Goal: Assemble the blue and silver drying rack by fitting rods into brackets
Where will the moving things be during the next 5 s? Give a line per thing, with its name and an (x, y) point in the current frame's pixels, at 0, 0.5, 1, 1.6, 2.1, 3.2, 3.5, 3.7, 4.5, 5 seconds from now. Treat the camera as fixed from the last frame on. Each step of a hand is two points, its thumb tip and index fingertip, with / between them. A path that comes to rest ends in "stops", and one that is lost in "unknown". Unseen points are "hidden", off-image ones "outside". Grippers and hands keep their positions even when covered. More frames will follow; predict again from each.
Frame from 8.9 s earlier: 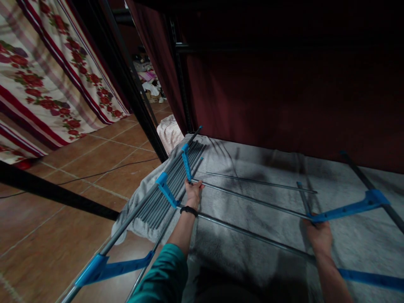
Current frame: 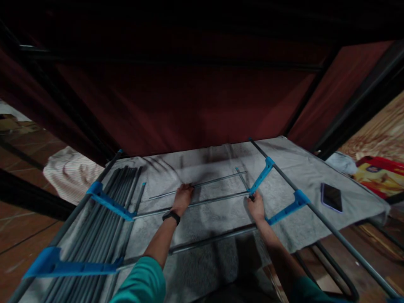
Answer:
silver metal rod: (199, 184) (197, 184) (192, 188) (183, 187) (185, 213) (191, 216) (191, 216) (191, 214) (190, 210) (197, 202)
left hand: (191, 193)/(194, 190) (187, 189)/(193, 184) (180, 196)/(189, 188) (175, 195)/(185, 185) (173, 224)/(185, 210) (182, 225)/(186, 219) (183, 223)/(187, 218) (181, 221)/(186, 215) (181, 215)/(186, 209) (183, 209)/(188, 204)

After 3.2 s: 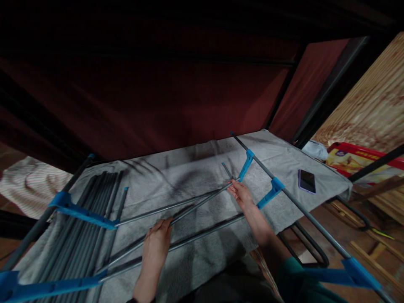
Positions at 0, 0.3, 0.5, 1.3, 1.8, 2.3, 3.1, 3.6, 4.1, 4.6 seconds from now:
silver metal rod: (178, 216) (178, 216) (178, 214) (177, 210) (182, 202) (182, 202) (183, 196) stops
left hand: (168, 226)/(173, 220) (169, 224)/(173, 218) (167, 223)/(172, 216) (167, 217)/(171, 210) (167, 211)/(173, 205) (155, 215)/(157, 207) (105, 220)/(98, 218) (102, 220)/(97, 219) (106, 220)/(97, 219) (102, 220)/(97, 220)
right hand: (232, 181)/(234, 183) (231, 181)/(234, 183) (231, 181)/(233, 182) (231, 180)/(233, 181) (230, 184)/(231, 182) (221, 187)/(221, 185) stops

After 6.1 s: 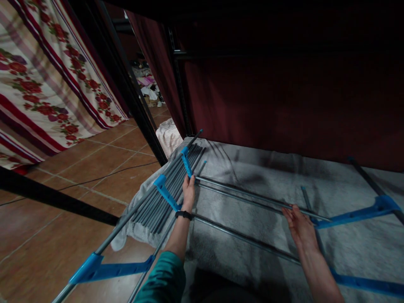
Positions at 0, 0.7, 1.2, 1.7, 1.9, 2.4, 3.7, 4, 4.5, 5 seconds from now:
blue and silver drying rack frame: (240, 237) (243, 236) (246, 235) (244, 233) (243, 234) (243, 234) (243, 232) (245, 234) (243, 236) (248, 231)
silver metal rod: (249, 193) (251, 194) (245, 191) (248, 192) (247, 192) (248, 192) (251, 193) (251, 193) (251, 193) (258, 192)
left hand: (195, 177)/(193, 177) (195, 175)/(193, 174) (196, 173)/(194, 175) (195, 174)/(194, 174) (196, 174)/(195, 174) (197, 172)/(195, 175) (195, 190)/(195, 186) (194, 199)/(191, 189) (179, 220)/(175, 217) (184, 206)/(184, 202)
right hand: (293, 207)/(294, 211) (321, 235)/(325, 235) (331, 224)/(350, 222) (331, 220)/(331, 212) (331, 221)/(332, 212) (330, 222)/(329, 214) (337, 286)/(350, 286) (330, 272)/(331, 263) (332, 275)/(335, 266) (341, 271)/(341, 267)

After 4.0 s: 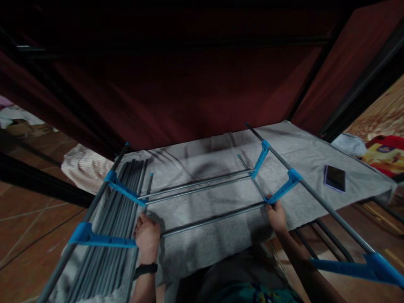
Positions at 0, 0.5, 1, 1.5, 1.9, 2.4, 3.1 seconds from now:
blue and silver drying rack frame: (211, 219) (206, 224) (209, 217) (210, 213) (209, 211) (213, 209) (210, 207)
silver metal rod: (201, 183) (201, 183) (206, 179) (206, 175) (205, 175) (207, 173) (202, 174)
left hand: (152, 222)/(144, 214) (136, 258)/(130, 259) (138, 238)/(137, 234) (143, 232)/(141, 229) (142, 231)/(140, 227) unknown
right hand: (266, 204)/(266, 198) (268, 205)/(269, 198) (271, 199)/(271, 196) (267, 194)/(268, 194) (267, 195)/(267, 192) (266, 193)/(267, 193) (254, 170)/(259, 162)

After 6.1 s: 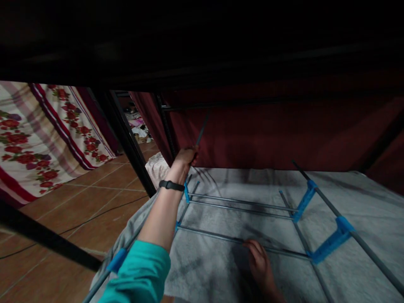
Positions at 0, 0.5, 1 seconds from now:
silver metal rod: (193, 153) (221, 226) (228, 250)
left hand: (205, 152)/(203, 158) (208, 236)/(212, 232) (204, 253)/(217, 248)
right hand: (251, 252)/(243, 248) (254, 237)/(253, 231) (257, 256)/(256, 257)

